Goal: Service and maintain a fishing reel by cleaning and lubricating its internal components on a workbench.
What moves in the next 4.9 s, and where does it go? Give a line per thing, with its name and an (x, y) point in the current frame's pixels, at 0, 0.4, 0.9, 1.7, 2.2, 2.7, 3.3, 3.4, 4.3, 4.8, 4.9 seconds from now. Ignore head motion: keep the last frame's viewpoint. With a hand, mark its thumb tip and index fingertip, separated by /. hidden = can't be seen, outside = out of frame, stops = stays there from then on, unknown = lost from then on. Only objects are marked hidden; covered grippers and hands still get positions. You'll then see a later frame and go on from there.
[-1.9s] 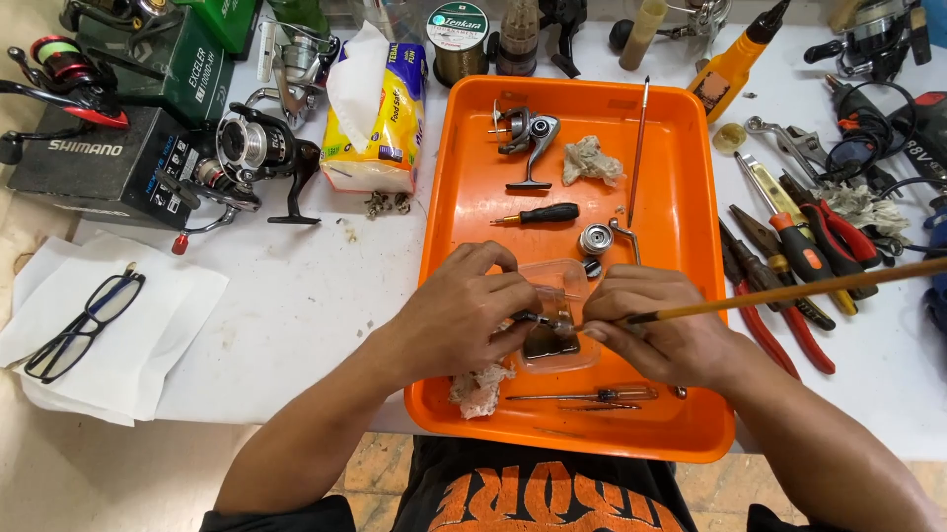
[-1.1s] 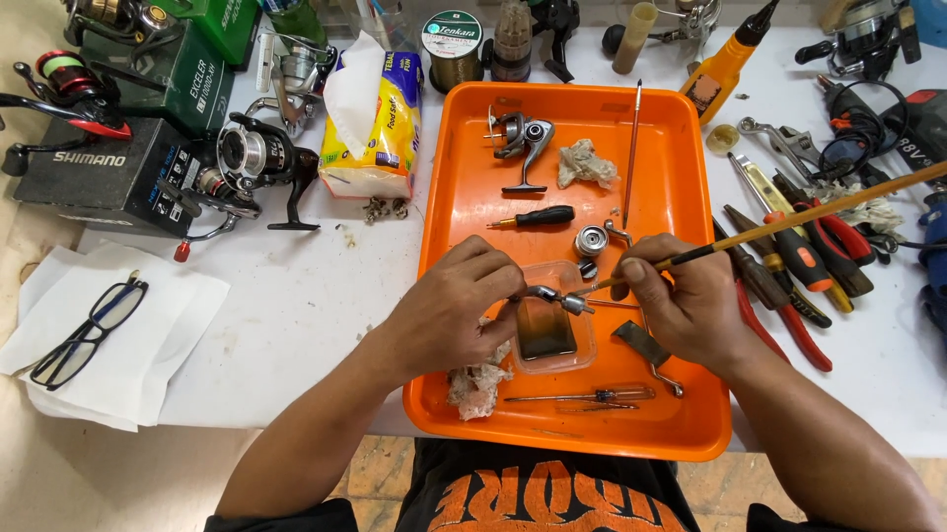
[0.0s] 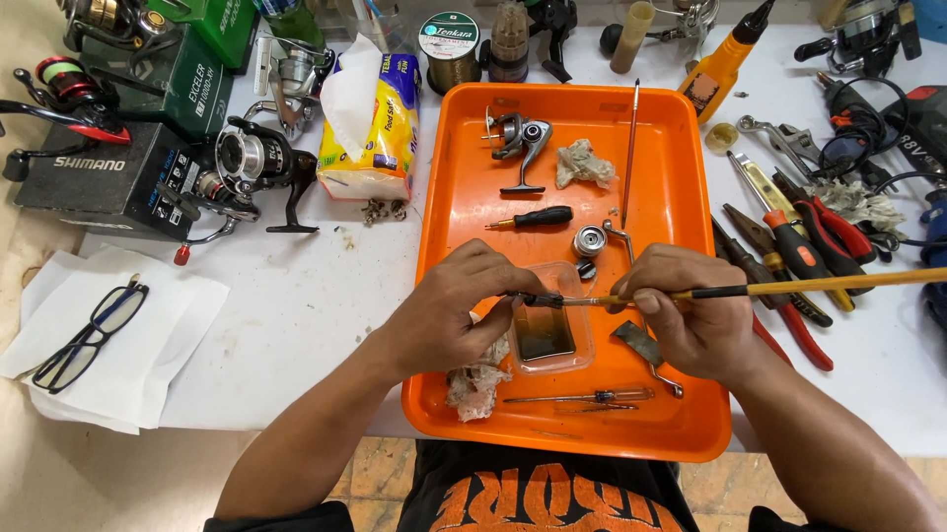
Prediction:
long wooden paintbrush: (758, 290) (749, 317) (743, 322) (742, 258) (741, 206) (802, 221) (758, 281) (732, 287) (668, 424) (875, 361) (877, 364)
reel crank handle with black knob: (533, 299) (530, 303) (529, 304) (535, 304) (530, 304) (534, 311) (532, 309) (530, 306) (553, 344) stops
left hand: (513, 300)/(544, 288) (514, 304)/(545, 295) (514, 306)/(548, 297) (517, 304)/(550, 296) (513, 303)/(545, 298) (534, 333)/(553, 320) (518, 311)/(527, 299) (509, 306)/(509, 287) (559, 346)/(574, 327) (543, 345)/(558, 323) (545, 346)/(557, 324)
right hand: (637, 292)/(619, 292) (626, 310)/(605, 301) (623, 321)/(603, 311) (617, 284)/(610, 290) (646, 253)/(628, 272) (695, 236)/(667, 242) (644, 277)/(611, 281) (619, 279)/(592, 288) (558, 362)/(563, 332) (712, 359)/(671, 336) (713, 363)/(670, 339)

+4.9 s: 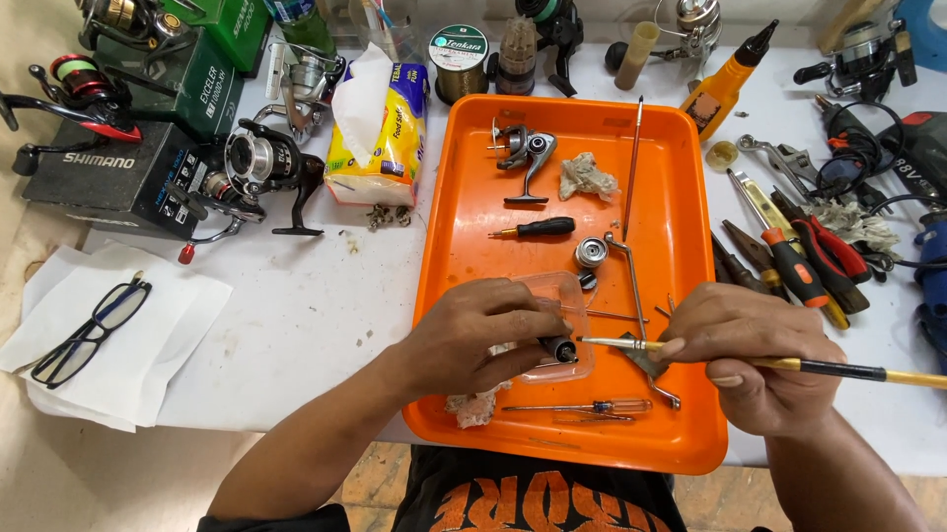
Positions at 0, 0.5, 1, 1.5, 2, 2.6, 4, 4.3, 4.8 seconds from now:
long wooden paintbrush: (880, 374) (816, 407) (805, 357) (837, 381) (794, 420) (821, 373) (777, 389) (787, 357) (795, 395)
reel crank handle with black knob: (555, 347) (559, 345) (553, 345) (548, 335) (552, 330) (544, 317) stops
left hand: (552, 351)/(565, 329) (560, 348)/(566, 333) (555, 355)/(568, 327) (544, 335)/(561, 316) (555, 337)/(562, 311) (541, 323)/(552, 297) (544, 330)/(552, 308) (551, 335)/(556, 310) (547, 327)/(557, 308)
right hand: (720, 370)/(677, 346) (656, 383)/(626, 358) (664, 365)/(623, 349) (688, 368)/(658, 353) (639, 376)/(634, 344) (668, 356)/(655, 328) (625, 356)/(615, 334) (640, 342)/(626, 329) (646, 365)/(623, 343)

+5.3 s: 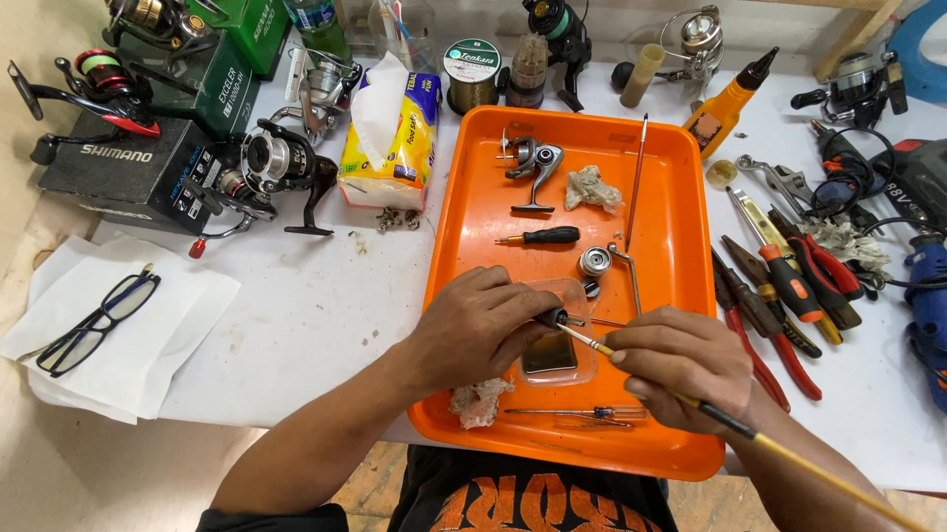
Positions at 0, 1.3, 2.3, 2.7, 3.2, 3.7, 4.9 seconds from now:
long wooden paintbrush: (762, 439) (785, 393) (789, 371) (768, 378) (833, 329) (812, 341) (804, 327)
reel crank handle with black knob: (550, 316) (549, 325) (535, 316) (537, 317) (541, 312) (530, 301) (530, 301)
left hand: (553, 325)/(561, 304) (553, 328)/(551, 319) (547, 315)/(556, 303) (547, 315)/(556, 304) (544, 322)/(565, 283) (539, 317)/(566, 299) (540, 313)/(567, 301)
right hand: (623, 384)/(611, 360) (639, 370)/(628, 343) (665, 354)/(648, 336) (644, 357)/(631, 345) (709, 311)/(676, 299) (689, 317)/(656, 297) (688, 299)/(661, 277)

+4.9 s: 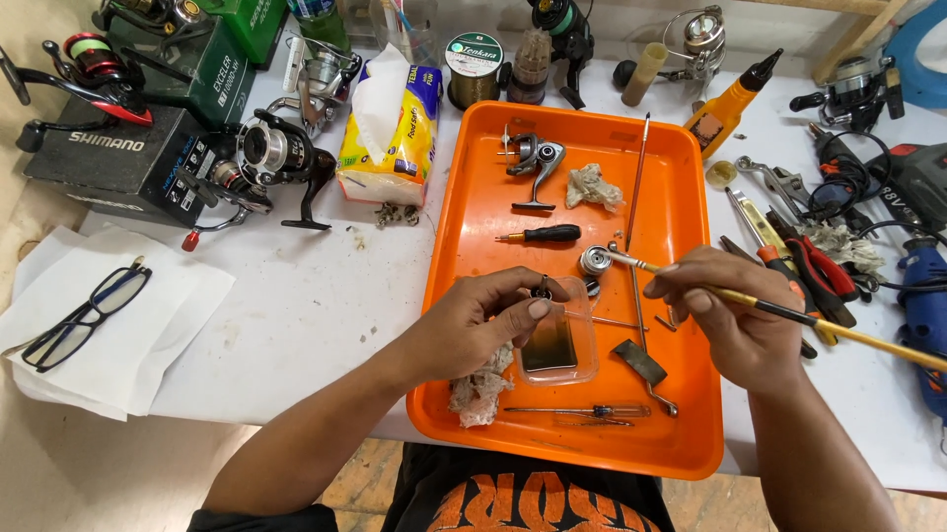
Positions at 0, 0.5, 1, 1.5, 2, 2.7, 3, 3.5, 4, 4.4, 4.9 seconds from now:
long wooden paintbrush: (821, 325) (760, 369) (753, 384) (799, 356) (761, 260) (692, 181) (699, 191) stops
reel crank handle with black knob: (534, 297) (535, 297) (534, 297) (532, 294) (524, 292) (519, 288) (527, 292) (533, 298) (531, 319) (536, 332) (539, 334)
dark strip of sandpaper: (639, 362) (639, 362) (639, 362) (639, 362) (639, 362) (639, 362) (631, 350) (653, 312) (554, 295) (557, 308) (561, 309)
left hand: (544, 309)/(571, 297) (553, 313)/(571, 297) (552, 313)/(565, 299) (547, 306)/(557, 291) (539, 301)/(551, 286) (537, 296)/(538, 277) (544, 304)/(547, 282) (553, 312)/(556, 297) (554, 332)/(558, 313) (554, 344)/(561, 322) (554, 347)/(563, 325)
right hand: (694, 297)/(667, 274) (637, 335)/(612, 322) (630, 341)/(607, 320) (707, 266)/(697, 251) (723, 158)/(707, 147) (659, 186)/(669, 156) (642, 364)/(626, 327) (666, 321)/(648, 313) (567, 301)/(559, 281) (566, 315)/(565, 304) (564, 320)/(564, 314)

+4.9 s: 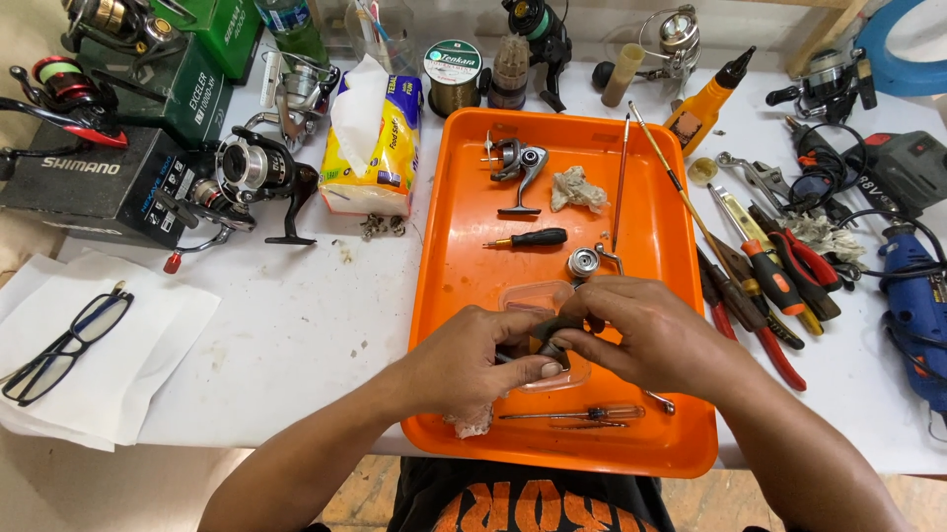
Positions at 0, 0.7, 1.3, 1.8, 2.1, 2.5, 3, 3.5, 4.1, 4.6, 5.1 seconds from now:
reel crank handle with black knob: (537, 352) (536, 349) (540, 334) (536, 339) (537, 345) (541, 347) (542, 349) (541, 352) (532, 325) (539, 341) (540, 347)
dark strip of sandpaper: (558, 325) (555, 321) (586, 287) (552, 306) (546, 315) (552, 315) (554, 323) (558, 330) (598, 290) (548, 314) (552, 318)
left hand: (554, 366)/(560, 341) (566, 363)/(561, 354) (555, 352)/(561, 328) (564, 353)/(563, 339) (562, 355)/(555, 355) (566, 355)/(557, 360) (564, 359)/(554, 361) (566, 367)/(552, 367) (550, 343)/(555, 328) (566, 353)/(566, 353) (568, 350)/(566, 359)
right hand: (561, 336)/(561, 329) (552, 328)/(571, 330) (590, 276)/(577, 287) (570, 319)/(567, 290) (567, 325)/(568, 323) (564, 324)/(561, 329) (564, 327)/(567, 342) (567, 336)/(573, 351) (620, 294)/(586, 295) (566, 328)/(560, 304) (568, 331)/(569, 330)

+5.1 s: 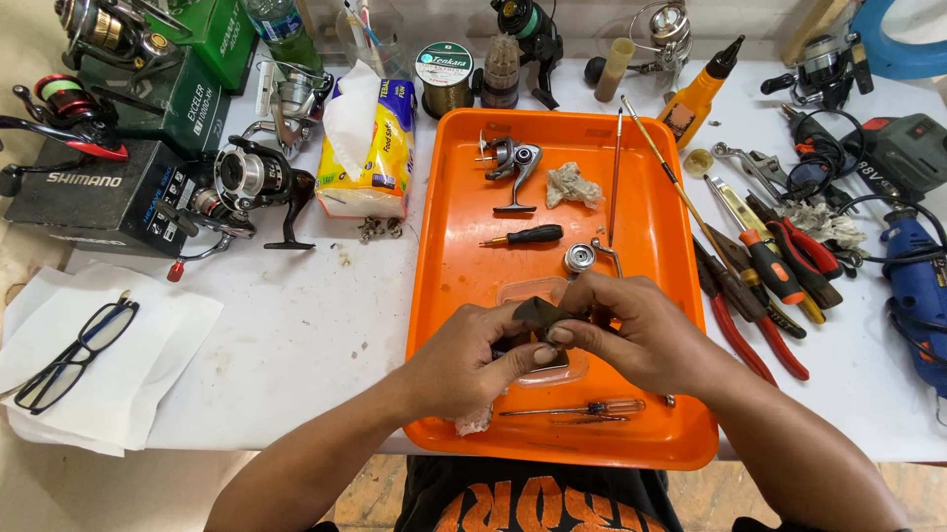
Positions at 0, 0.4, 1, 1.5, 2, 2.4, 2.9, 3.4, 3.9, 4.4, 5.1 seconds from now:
right hand: (560, 326)/(561, 325) (560, 325)/(559, 323) (564, 316)/(549, 291) (561, 319)/(555, 308) (564, 307)/(571, 303) (555, 311)/(565, 311) stops

